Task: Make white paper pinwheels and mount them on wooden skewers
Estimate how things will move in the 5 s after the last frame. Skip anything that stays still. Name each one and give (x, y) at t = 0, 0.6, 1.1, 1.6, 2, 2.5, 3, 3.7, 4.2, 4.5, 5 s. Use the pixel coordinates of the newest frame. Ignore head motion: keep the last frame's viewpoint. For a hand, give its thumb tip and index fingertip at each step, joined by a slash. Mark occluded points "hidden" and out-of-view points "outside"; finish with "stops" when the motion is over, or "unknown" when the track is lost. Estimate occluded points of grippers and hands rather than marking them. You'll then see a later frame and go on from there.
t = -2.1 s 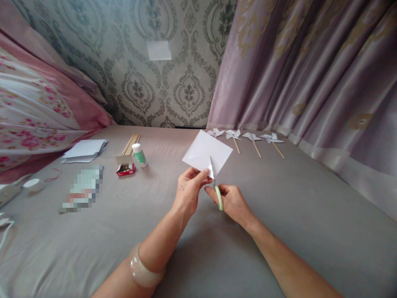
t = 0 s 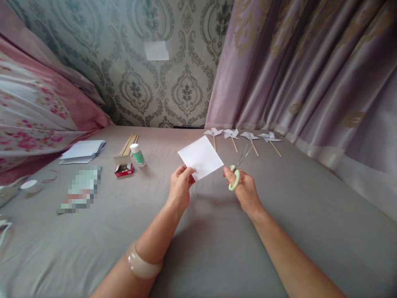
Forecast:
white paper square with diagonal slits: (200, 158) (210, 167) (213, 167) (218, 162) (197, 148) (197, 148) (199, 150) (198, 149) (197, 148) (197, 148) (201, 152)
scissors with light green handles: (238, 166) (239, 166) (238, 166) (244, 166) (225, 175) (209, 190) (211, 189) stops
left hand: (197, 170)/(194, 169) (198, 171)/(198, 167) (202, 168)/(200, 165) (218, 178)/(216, 178) (202, 166)/(197, 170) (202, 165)/(198, 170) (205, 166)/(201, 171) (205, 166)/(200, 170) (204, 165)/(200, 170) (203, 165)/(200, 169) (206, 167)/(203, 171)
right hand: (225, 168)/(226, 177) (226, 171)/(227, 179) (224, 174)/(230, 181) (228, 170)/(233, 177) (214, 178)/(219, 189) (200, 196)/(211, 203) (200, 197)/(213, 203) (200, 196)/(212, 203) (200, 193)/(213, 202) stops

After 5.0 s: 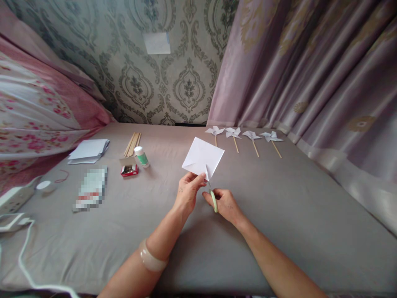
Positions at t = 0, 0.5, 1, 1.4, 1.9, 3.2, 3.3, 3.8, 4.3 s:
white paper square with diagonal slits: (203, 159) (210, 161) (210, 162) (210, 161) (209, 162) (201, 158) (201, 159) (210, 170) (213, 175)
scissors with light green handles: (211, 190) (214, 189) (215, 188) (215, 188) (215, 188) (221, 184) (227, 180) (239, 173) (233, 175)
left hand: (207, 174)/(204, 176) (213, 178)/(209, 180) (212, 179)/(209, 181) (212, 179)/(209, 179) (212, 178)/(209, 179) (196, 169)/(194, 172) (196, 169)/(194, 172) (200, 176)/(199, 176) (202, 173)/(200, 170)
right hand: (202, 195)/(212, 204) (204, 193)/(209, 199) (209, 195)/(213, 200) (210, 195)/(213, 201) (209, 194)/(214, 201) (212, 186)/(211, 191) (218, 180)/(216, 185) (230, 173)/(231, 183) (222, 180)/(229, 187)

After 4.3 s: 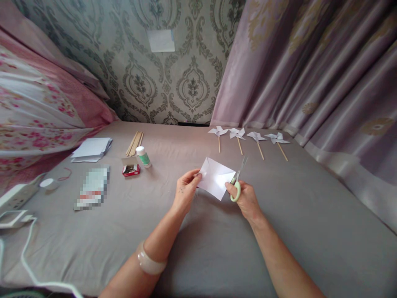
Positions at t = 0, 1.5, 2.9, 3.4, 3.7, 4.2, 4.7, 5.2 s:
white paper square with diagonal slits: (215, 178) (220, 171) (203, 160) stops
scissors with light green handles: (236, 179) (242, 181) (213, 197) stops
left hand: (204, 175)/(203, 172) (218, 187)/(214, 188) (208, 176)/(204, 181) stops
right hand: (225, 184)/(232, 191) (228, 183)/(231, 189) (204, 205)/(216, 211) (204, 205)/(216, 211) (204, 204)/(216, 211) (203, 204)/(216, 211) (204, 202)/(216, 210) (207, 201)/(218, 210)

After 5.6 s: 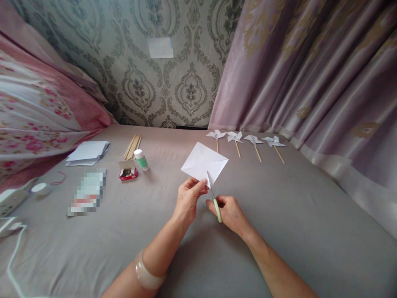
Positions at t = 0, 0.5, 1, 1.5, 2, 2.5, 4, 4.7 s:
white paper square with diagonal slits: (204, 164) (213, 168) (211, 167) (211, 168) (208, 171) (197, 164) (211, 183) (211, 183)
scissors with light green handles: (213, 197) (217, 197) (217, 195) (217, 196) (214, 197) (230, 220) (282, 210) (280, 212)
left hand: (209, 180)/(205, 184) (215, 186)/(211, 190) (214, 186)/(211, 189) (214, 185)/(210, 188) (205, 179)/(202, 184) (196, 175)/(194, 181) (209, 190)/(208, 192) (177, 173)/(178, 177)
right hand: (207, 204)/(216, 212) (209, 203)/(212, 207) (211, 202)/(218, 209) (211, 201)/(220, 210) (208, 201)/(214, 212) (223, 227)/(240, 235) (278, 214)/(292, 231) (238, 185)/(239, 190)

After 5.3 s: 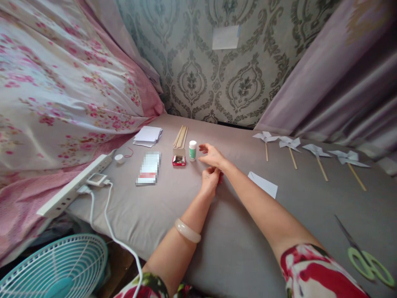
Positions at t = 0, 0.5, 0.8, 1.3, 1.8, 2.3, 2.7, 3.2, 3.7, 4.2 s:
glue bottle with green label: (192, 151) (193, 151) (195, 152) (238, 152) (296, 169) (324, 169) (305, 179) (296, 183) (282, 182) (276, 181)
left hand: (223, 166)/(221, 171) (224, 167)/(222, 172) (223, 168)/(222, 172) (224, 169)/(226, 174) (233, 177)/(234, 180) (239, 185)/(239, 179) (257, 205)/(254, 193) (268, 215)/(259, 201) (266, 215)/(260, 201) (263, 209)/(259, 198)
right hand: (198, 159)/(197, 147) (192, 159)/(191, 154) (192, 160)/(193, 156) (226, 158)/(226, 158) (278, 174)/(280, 175) (316, 175)/(313, 181) (303, 183)/(296, 178) (292, 181)/(290, 175) (277, 183)/(275, 174) (270, 182)/(269, 173)

